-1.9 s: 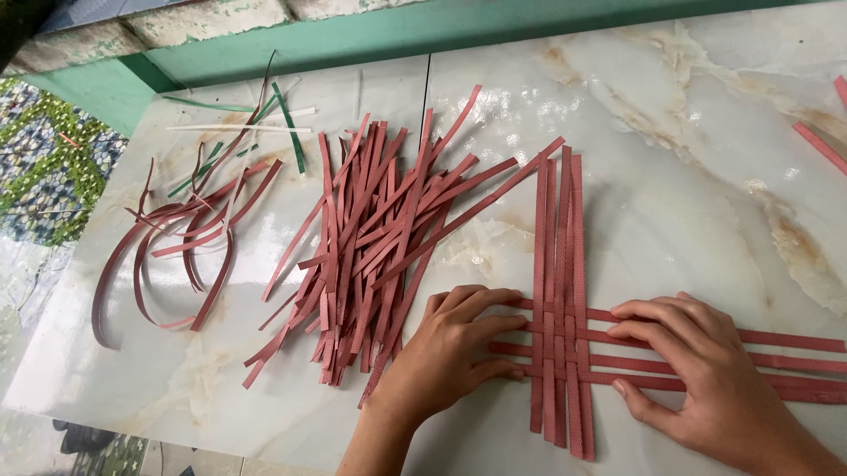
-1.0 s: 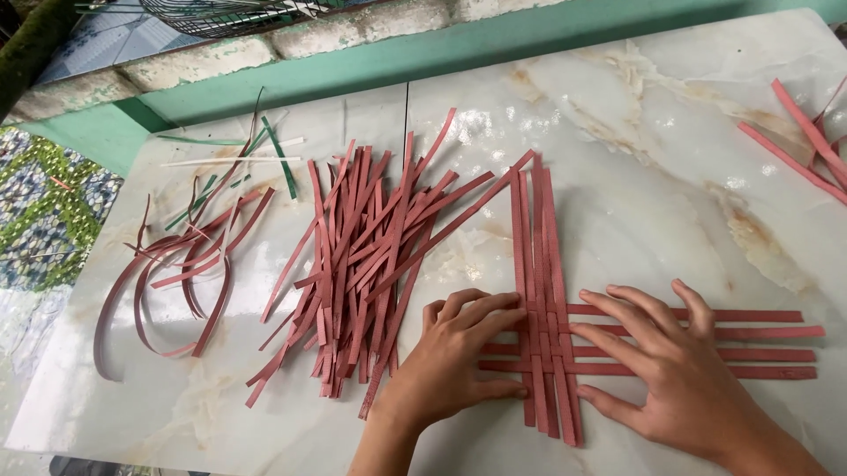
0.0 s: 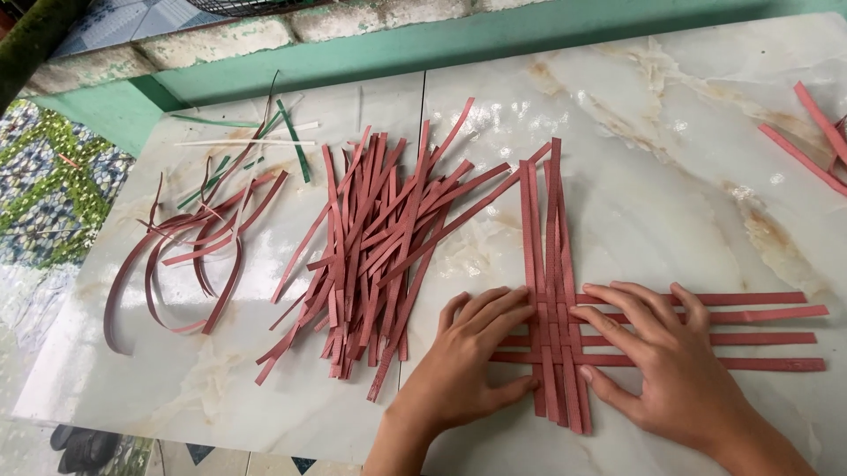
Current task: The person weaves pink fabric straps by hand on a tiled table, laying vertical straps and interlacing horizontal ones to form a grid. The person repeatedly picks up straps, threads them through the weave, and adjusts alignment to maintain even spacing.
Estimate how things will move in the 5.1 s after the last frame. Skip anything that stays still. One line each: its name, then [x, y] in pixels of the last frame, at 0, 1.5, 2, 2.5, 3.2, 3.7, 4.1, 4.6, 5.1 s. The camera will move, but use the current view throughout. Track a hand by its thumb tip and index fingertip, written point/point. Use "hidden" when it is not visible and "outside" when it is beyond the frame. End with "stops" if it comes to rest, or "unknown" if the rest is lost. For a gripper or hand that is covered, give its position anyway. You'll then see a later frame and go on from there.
woven pink strap grid: [556, 332] [537, 320] [537, 320] [537, 320] [537, 320] [537, 316] [538, 323] stops
pink strap: [412, 294] [412, 289] [553, 314] [712, 343] [598, 303] [652, 143] [653, 146] [628, 165] [620, 190]
pink strap: [464, 217] [464, 217] [477, 225] [493, 236] [475, 219] [454, 229] stops
left hand: [533, 380]/[537, 311] [379, 386]/[378, 384] unknown
right hand: [585, 370]/[577, 316] [646, 319]/[643, 308] [652, 325]/[649, 319] [632, 433]/[599, 393] [609, 344]/[602, 330] [607, 244]/[612, 238] [612, 239]/[622, 240] [616, 246]/[622, 240] [611, 270]/[626, 273]

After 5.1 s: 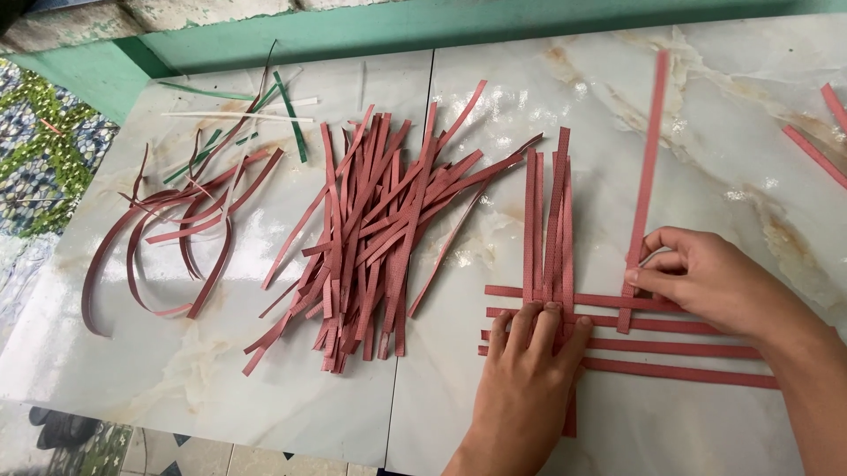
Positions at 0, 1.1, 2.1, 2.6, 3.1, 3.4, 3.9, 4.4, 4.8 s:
pink strap: [646, 189] [648, 249] [589, 288] [588, 290] [580, 294] stops
left hand: [550, 345]/[579, 321] [564, 349]/[585, 324] [583, 356]/[585, 321] [582, 361]/[579, 314] [586, 363]/[573, 310] [586, 367]/[569, 306] [589, 369]/[570, 306] [587, 370]/[569, 310] [500, 352]/[508, 286]
right hand: [629, 273]/[644, 278] [657, 272]/[666, 306] [602, 404]/[598, 281] [599, 420]/[593, 275] [588, 426]/[587, 284] [590, 401]/[598, 283] [643, 357]/[640, 347] [628, 360]/[642, 346] [617, 385]/[636, 318]

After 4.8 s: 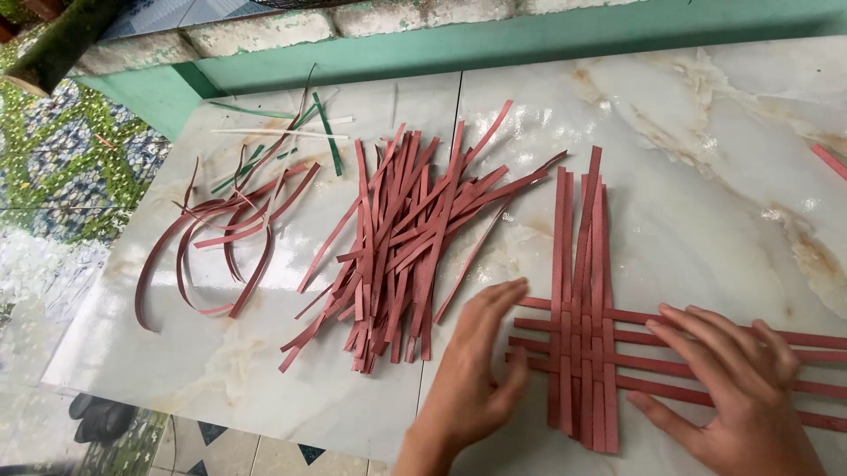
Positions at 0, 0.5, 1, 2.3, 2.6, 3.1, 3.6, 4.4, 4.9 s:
woven pink strap grid: [581, 338] [582, 339] [581, 343] [577, 344] [577, 345] [575, 348] [573, 343] [575, 344] [568, 325]
left hand: [521, 353]/[530, 291] [537, 370]/[536, 295] [542, 370]/[549, 308] [615, 408]/[615, 359] [616, 409]/[616, 359] [551, 382]/[547, 333] [541, 388]/[530, 320] [546, 388]/[525, 325] [504, 333]/[488, 289]
right hand: [637, 394]/[655, 328] [633, 390]/[653, 322] [628, 399]/[654, 313] [642, 394]/[630, 342] [642, 394]/[628, 344] [631, 393]/[634, 321] [629, 393]/[634, 327] [630, 401]/[639, 331] [651, 356]/[667, 294]

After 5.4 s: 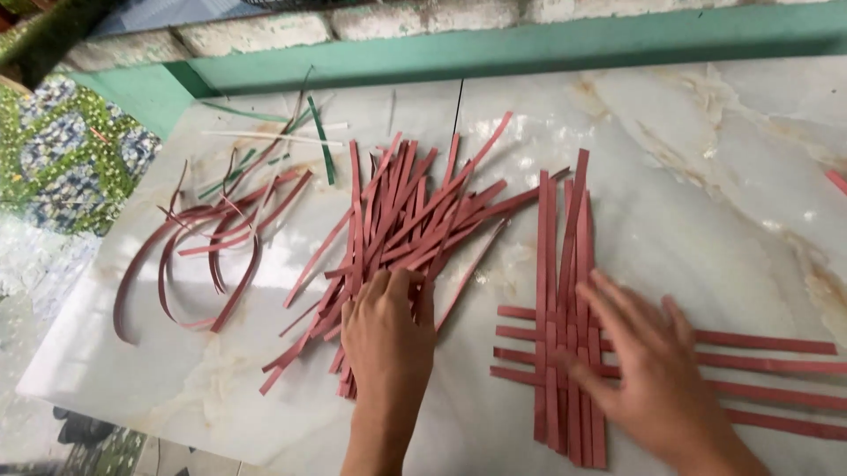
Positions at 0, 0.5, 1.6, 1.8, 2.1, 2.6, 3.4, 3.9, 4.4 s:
pink strap: [430, 243] [714, 246] [703, 216] [690, 226] [679, 241] [669, 253] [830, 237] [759, 246] [773, 204]
left hand: [426, 283]/[421, 288] [659, 318]/[658, 317] [637, 349]/[641, 329] [624, 345]/[640, 309] [615, 360]/[654, 361] [612, 371]/[652, 370] [555, 324]/[552, 279] [598, 326]/[596, 297] [586, 320]/[595, 294]
right hand: [564, 358]/[581, 283] [701, 252]/[640, 268] [687, 239]/[705, 199] [695, 241]/[688, 206] [671, 246]/[665, 216] [660, 248]/[660, 219] [792, 220]/[785, 211] [767, 234]/[738, 241] [692, 254]/[675, 257]

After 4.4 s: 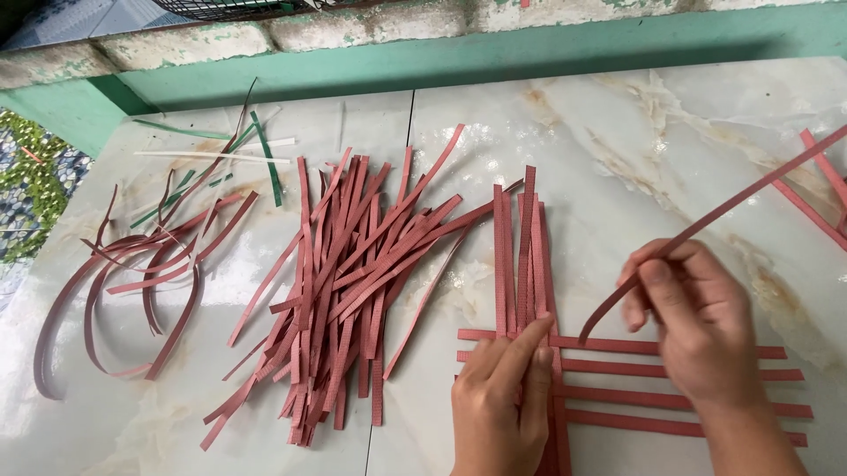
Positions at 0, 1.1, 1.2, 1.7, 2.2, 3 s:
pink strap: [715, 214] [616, 192] [603, 216] [604, 250] [630, 233] [622, 255]
left hand: [540, 349]/[548, 319] [584, 391]/[555, 337] [584, 389]/[554, 339] [586, 388]/[558, 344] [575, 376]/[556, 346] [576, 428]/[568, 421]
right hand: [642, 270]/[626, 273] [592, 292]/[579, 289] [588, 297]/[581, 268] [609, 298]/[603, 258] [612, 311]/[630, 305] [619, 305]/[623, 307]

